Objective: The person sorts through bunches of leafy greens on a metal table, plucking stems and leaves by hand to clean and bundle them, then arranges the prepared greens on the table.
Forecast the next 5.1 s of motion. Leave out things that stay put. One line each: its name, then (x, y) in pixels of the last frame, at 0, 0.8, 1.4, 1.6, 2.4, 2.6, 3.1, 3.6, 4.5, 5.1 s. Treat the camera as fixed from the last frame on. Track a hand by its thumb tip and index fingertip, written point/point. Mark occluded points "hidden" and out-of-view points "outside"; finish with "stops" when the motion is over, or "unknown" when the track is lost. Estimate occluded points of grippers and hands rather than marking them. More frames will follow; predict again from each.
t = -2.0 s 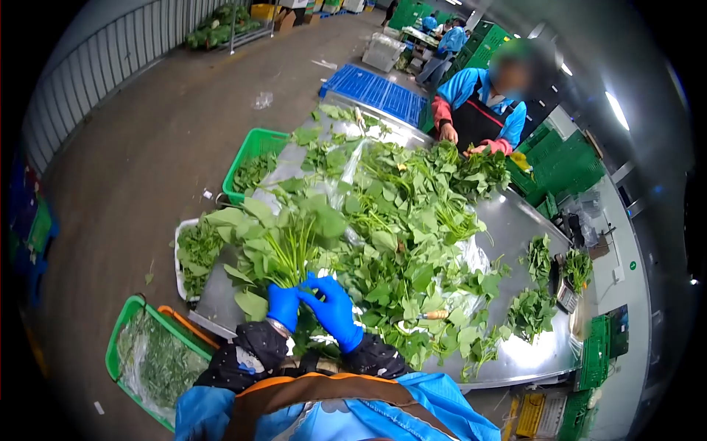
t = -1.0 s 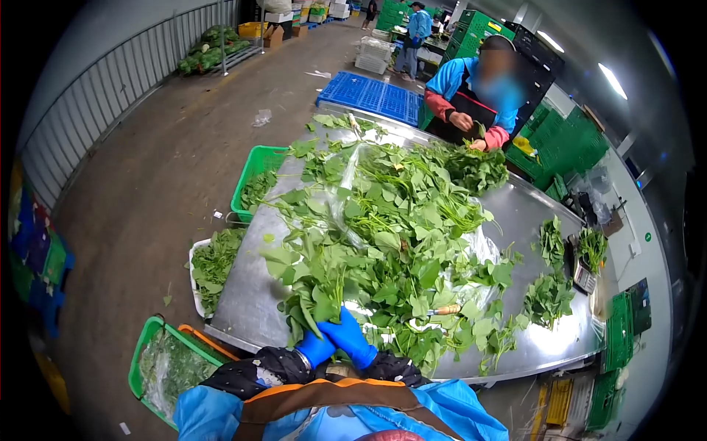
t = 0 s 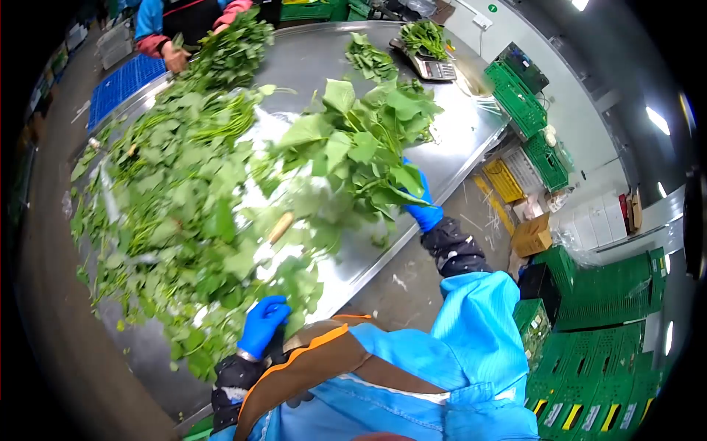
bunch of leafy greens: (362, 146) (407, 117) stops
wooden-handled knife: (275, 236) (275, 236) (275, 236) (275, 236) (275, 236) (275, 236) (252, 220) (171, 300) (109, 291) (248, 305)
pile of loose leaf scraps: (210, 325) (210, 325) (210, 325) (210, 325) (210, 325) (210, 325) (192, 354) (185, 359) (129, 361) (139, 371)
left hand: (286, 312)/(285, 301) (348, 248)/(344, 245) (339, 253)/(335, 250) (338, 249)/(336, 248) (341, 256)/(330, 238) (322, 269)/(310, 249) (208, 354)/(198, 341) (193, 378)/(171, 364) (124, 382)/(110, 376) (157, 334)/(161, 336)
right hand: (387, 186)/(390, 164) (419, 135)/(419, 122) (435, 107)/(427, 99) (430, 107)/(425, 102) (418, 79)/(415, 72) (339, 133)/(328, 127) (258, 236)/(247, 228) (167, 325)/(163, 306) (110, 322)/(111, 311) (253, 300)/(245, 285)

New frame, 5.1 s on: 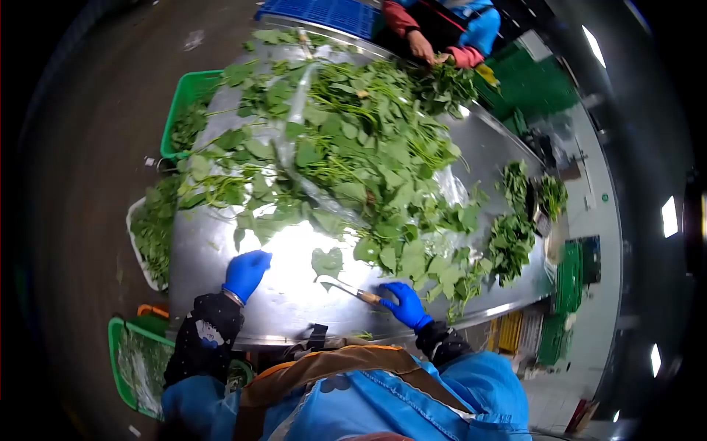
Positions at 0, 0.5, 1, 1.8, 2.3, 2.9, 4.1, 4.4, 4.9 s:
bunch of long-stemmed greens: (409, 149) (409, 149) (405, 140) (488, 148) (510, 177) (279, 292) (331, 320) (244, 263) (251, 280)
left hand: (270, 257)/(268, 259) (288, 256)/(293, 280) (290, 256)/(293, 281) (291, 258)/(293, 279) (335, 296)/(336, 283) (302, 318)/(317, 308) (358, 349)/(350, 327) (288, 279)/(289, 278) (290, 288)/(291, 282)
right hand: (385, 300)/(387, 285) (457, 171)/(459, 154) (441, 149)/(439, 144) (516, 173)/(520, 164) (507, 246)/(501, 240) (331, 334)/(334, 304) (381, 331)/(370, 320) (373, 299)/(379, 281) (362, 304)/(364, 295)

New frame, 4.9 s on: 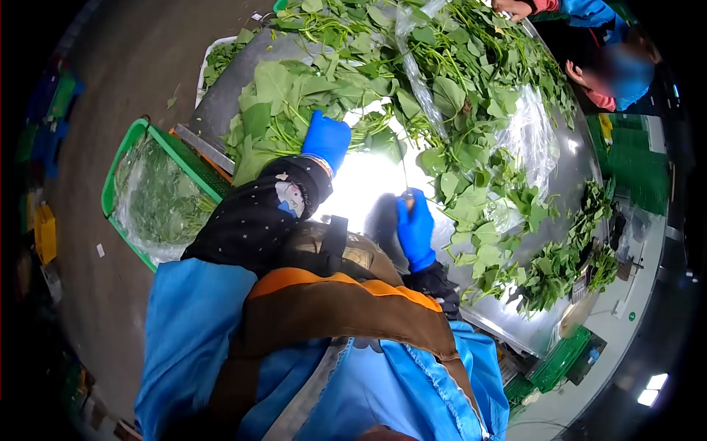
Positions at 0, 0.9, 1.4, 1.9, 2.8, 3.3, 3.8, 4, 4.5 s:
wooden-handled knife: (407, 187) (407, 192) (433, 224) (459, 219) (445, 246) stops
bunch of long-stemmed greens: (298, 116) (309, 119) (319, 182) (384, 118) (352, 109) stops
left hand: (334, 143)/(339, 137) (346, 149)/(340, 141) (340, 177)/(362, 145) (319, 147)/(354, 143) (331, 142)/(324, 134) (318, 149)/(327, 149) (310, 146)/(294, 124) (338, 134)/(355, 140) (332, 130)/(349, 131)
right hand: (400, 201)/(408, 194) (393, 204)/(403, 197) (426, 223)/(429, 219) (449, 234)/(459, 224) (344, 180)/(342, 173) (350, 167)/(341, 169) (360, 167)/(351, 166) (340, 185)/(335, 183) (353, 178)/(348, 176)

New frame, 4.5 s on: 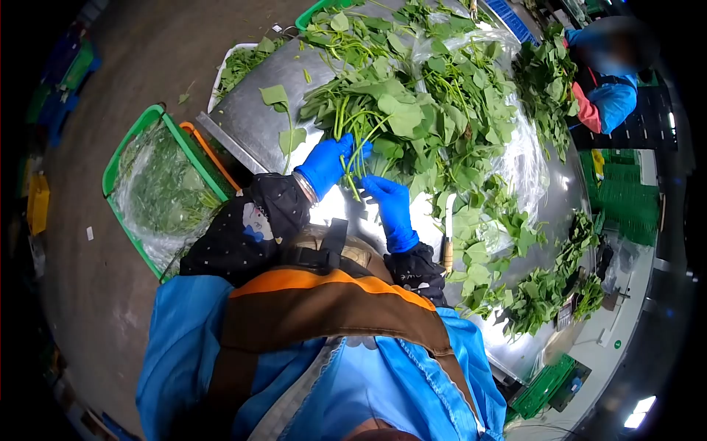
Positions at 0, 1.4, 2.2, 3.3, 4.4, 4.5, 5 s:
bunch of long-stemmed greens: (370, 119) (352, 125) (344, 131) (357, 123) (297, 134) (298, 135) (265, 117)
handful of leafy stems: hidden hidden hidden hidden (370, 137) (370, 137) (362, 119)
left hand: (350, 138)/(363, 141) (299, 139)/(302, 139) (289, 144)/(300, 144) (339, 160)/(339, 164) (330, 162)/(333, 166) (330, 160)/(335, 165) (326, 139)/(340, 139)
right hand: (365, 183)/(360, 181) (340, 179)/(353, 182) (385, 166)/(381, 165) (365, 175)/(350, 175) (338, 193)/(339, 185) (329, 205)/(331, 198) (392, 175)/(396, 174)

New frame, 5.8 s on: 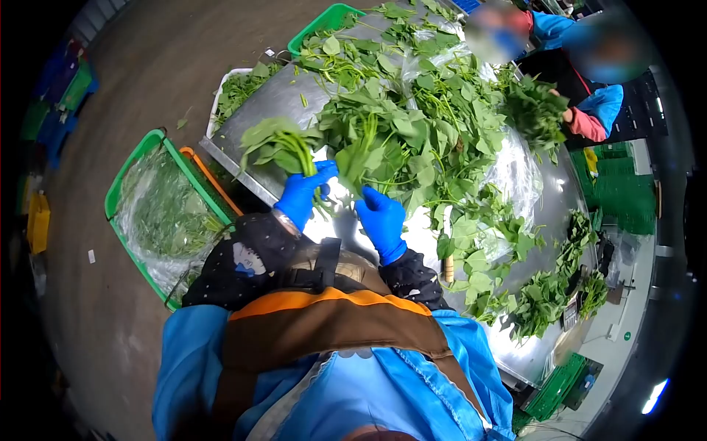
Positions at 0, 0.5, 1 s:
bunch of long-stemmed greens: (287, 151) (299, 152) (318, 137)
handful of leafy stems: (365, 149) (360, 149) (397, 138)
right hand: (357, 199)/(363, 189) (359, 197)/(357, 194) (378, 181)/(367, 182)

